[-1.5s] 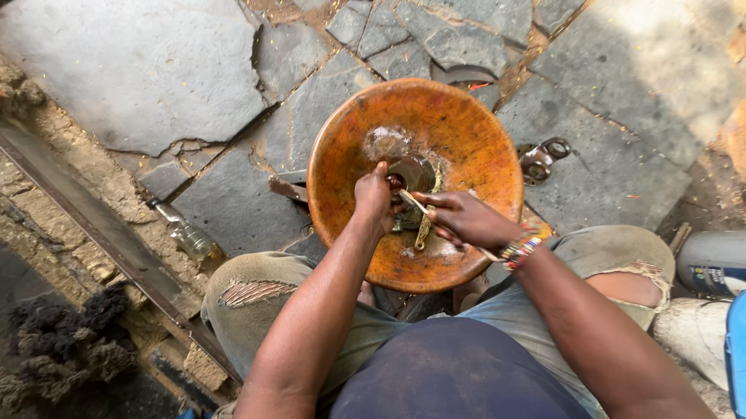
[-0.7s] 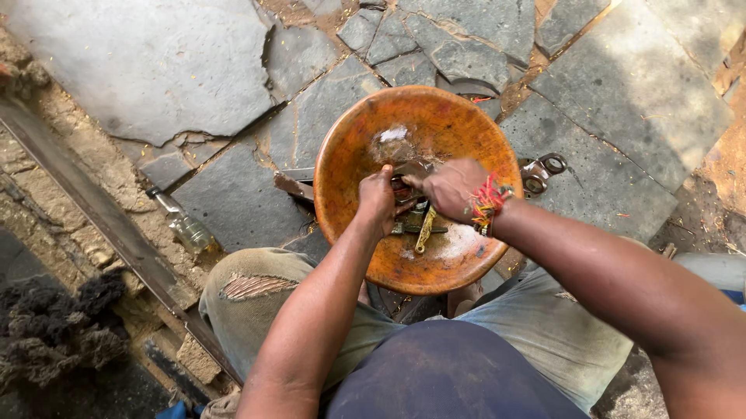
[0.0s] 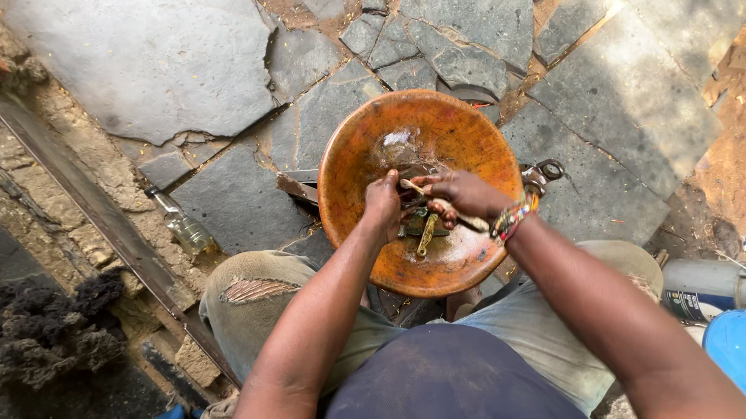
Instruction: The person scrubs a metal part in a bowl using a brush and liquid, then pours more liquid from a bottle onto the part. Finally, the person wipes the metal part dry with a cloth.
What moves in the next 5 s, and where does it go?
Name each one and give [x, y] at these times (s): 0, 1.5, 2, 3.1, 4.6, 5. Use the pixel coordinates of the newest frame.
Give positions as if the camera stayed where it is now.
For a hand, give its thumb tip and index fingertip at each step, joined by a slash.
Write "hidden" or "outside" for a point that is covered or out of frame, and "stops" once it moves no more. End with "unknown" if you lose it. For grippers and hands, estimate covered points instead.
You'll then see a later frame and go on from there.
dark metal yoke part: [409, 192] [403, 172] [412, 174] [397, 174] [395, 156] [402, 167]
cream toothbrush: [443, 206] [443, 207] [422, 211] [435, 172] [438, 166] [442, 192]
left hand: [390, 173]/[407, 180] [394, 147]/[377, 137] [396, 149]/[380, 140] [394, 166]/[358, 140] [407, 175]/[353, 158] [411, 200]/[401, 187]
right hand: [424, 190]/[409, 184] [452, 203]/[426, 185] [426, 217]/[406, 198] [427, 169]/[416, 150] [435, 168]/[429, 148] [443, 201]/[431, 179]

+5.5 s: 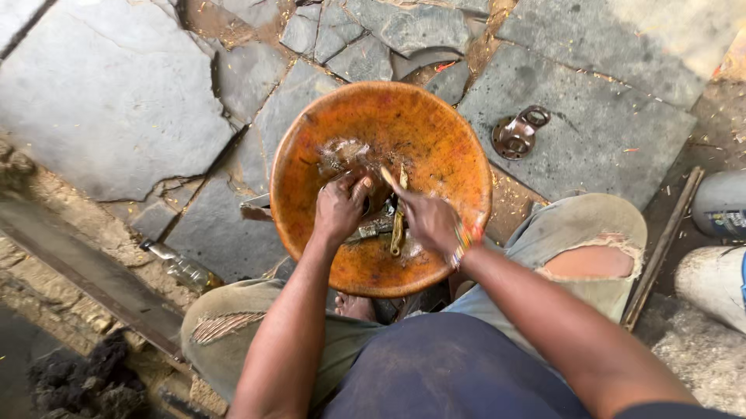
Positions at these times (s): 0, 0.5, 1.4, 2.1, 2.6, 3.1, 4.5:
cream toothbrush: [408, 200] [417, 204] [422, 208] [395, 191] [400, 195] [405, 215] [380, 191]
left hand: [370, 179]/[356, 172] [360, 176]/[350, 180] [353, 166]/[350, 180] [355, 168]/[349, 178] [352, 169]/[348, 180] [351, 166]/[350, 180] [333, 175]/[349, 175]
right hand: [407, 205]/[398, 187] [416, 211]/[410, 190] [417, 216]/[417, 213] [394, 184]/[383, 170] [398, 198]/[385, 185] [401, 214]/[390, 193] [371, 195]/[365, 182]

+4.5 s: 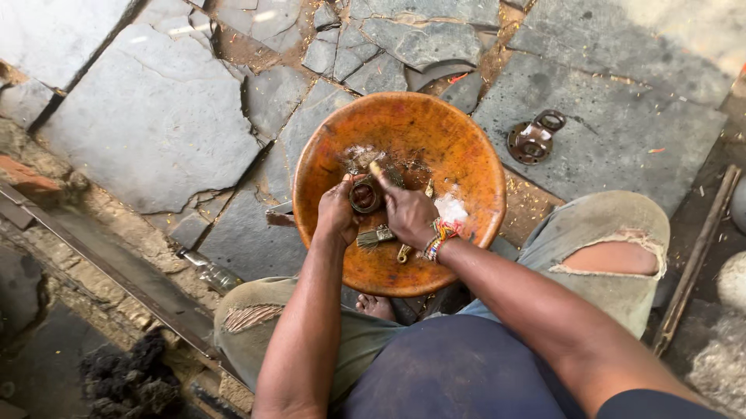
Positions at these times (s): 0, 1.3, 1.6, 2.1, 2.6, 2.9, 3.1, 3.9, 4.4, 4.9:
dark metal yoke part: [367, 193] [361, 190] [367, 194] [375, 194] [383, 193] [375, 178] [375, 181] [366, 186] stops
cream toothbrush: [393, 193] [407, 200] [400, 190] [412, 200] [411, 209] [434, 193] [409, 194] [418, 196] [415, 188] [422, 202]
left hand: [347, 179]/[362, 179] [312, 169]/[356, 169] [350, 178]/[365, 176] [367, 181]/[379, 179] [361, 178]/[375, 178] [347, 164]/[360, 167] [369, 166]/[365, 169] [372, 178]/[344, 158] [375, 178]/[357, 156] [369, 171]/[353, 158]
right hand: [384, 197]/[378, 186] [411, 208]/[382, 193] [378, 188]/[373, 180] [398, 206]/[393, 196] [406, 215]/[386, 201] [428, 203]/[420, 180] [407, 197]/[398, 175] [413, 199]/[399, 182] [411, 191]/[398, 172] [415, 200]/[403, 181]

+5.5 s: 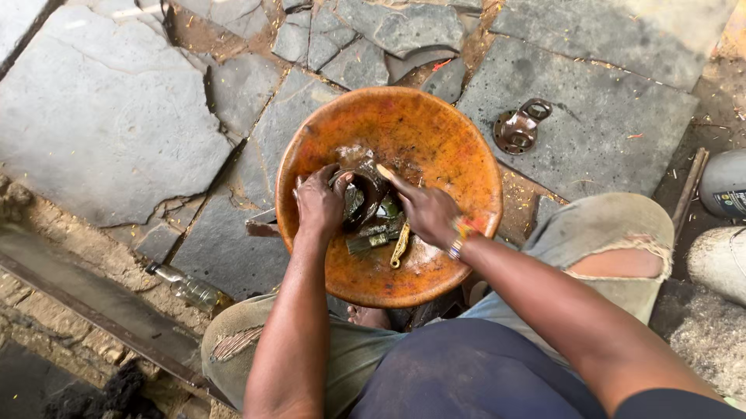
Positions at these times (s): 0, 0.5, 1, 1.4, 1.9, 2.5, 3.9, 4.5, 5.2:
cream toothbrush: [408, 191] [404, 201] [402, 197] [407, 201] [394, 189] [392, 220] [417, 229] [404, 182] [400, 198]
left hand: [346, 175]/[333, 162] [343, 177]/[333, 164] [340, 180]/[334, 167] [340, 175]/[328, 164] [369, 220]/[359, 209] [350, 177]/[346, 183] [388, 216]/[380, 197] [392, 224]/[386, 205] [351, 172]/[348, 172]
right hand: [406, 199]/[394, 181] [403, 204]/[389, 182] [395, 201]/[385, 184] [401, 210]/[391, 194] [392, 198]/[378, 177] [395, 222]/[387, 204] [409, 230]/[395, 205] [405, 189]/[388, 179] [395, 200]/[389, 179]

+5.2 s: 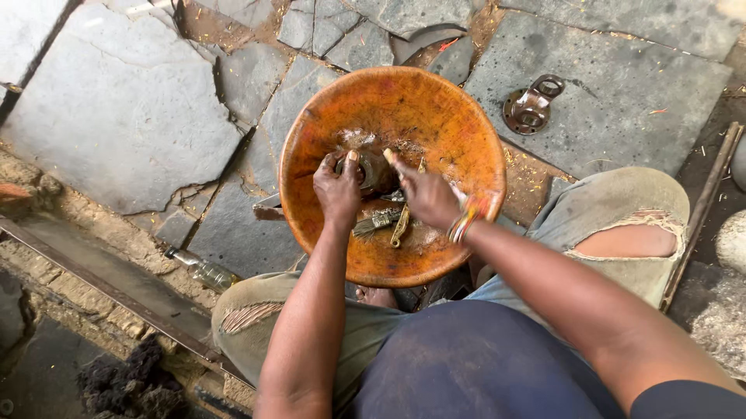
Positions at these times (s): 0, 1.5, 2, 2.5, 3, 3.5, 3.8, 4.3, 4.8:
dark metal yoke part: [369, 172] [367, 185] [374, 195] [381, 192] [377, 179] [376, 180] [369, 181] [377, 172] [371, 172]
cream toothbrush: [408, 179] [396, 175] [401, 185] [406, 199] [404, 213] [417, 183] [408, 183] [414, 165] [407, 163]
left hand: [355, 154]/[352, 154] [341, 172]/[368, 167] [359, 197]/[373, 183] [351, 191]/[374, 182] [352, 178]/[361, 170] [352, 176]/[361, 168] [344, 176]/[353, 168] [349, 164]/[356, 155] [337, 153]/[346, 147]
right hand: [403, 182]/[395, 159] [391, 187]/[373, 166] [395, 192]/[380, 173] [404, 203]/[393, 184] [407, 221]/[382, 206] [413, 195]/[406, 179] [403, 185]/[396, 168] [416, 175]/[402, 154] [410, 175]/[395, 151]

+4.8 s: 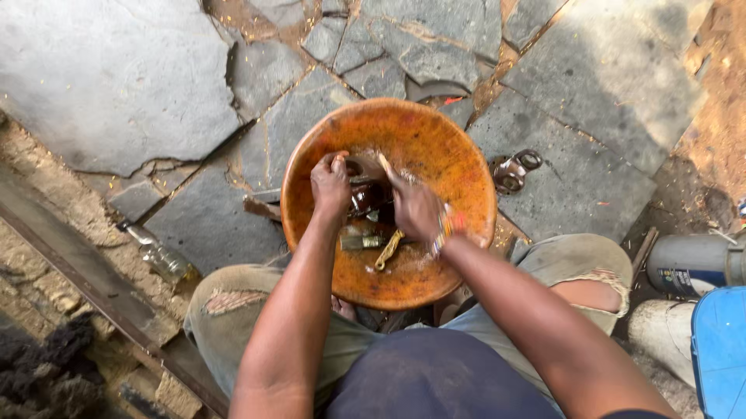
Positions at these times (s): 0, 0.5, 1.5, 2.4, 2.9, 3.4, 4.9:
dark metal yoke part: [366, 183] [364, 185] [364, 184] [374, 202] [387, 201] [385, 187] [376, 185]
cream toothbrush: [399, 184] [406, 208] [405, 179] [411, 192] [411, 197] [413, 228] [431, 187]
left hand: [340, 156]/[349, 154] [341, 152]/[350, 149] [361, 188]/[351, 182] [393, 217]/[388, 210] [386, 180]/[383, 173] [373, 170]/[369, 165] [353, 227]/[342, 219]
right hand: [399, 195]/[391, 170] [404, 213]/[397, 188] [400, 187]/[393, 170] [404, 198]/[394, 177] [406, 200]/[403, 181] [405, 223]/[400, 204] [410, 235]/[416, 215]

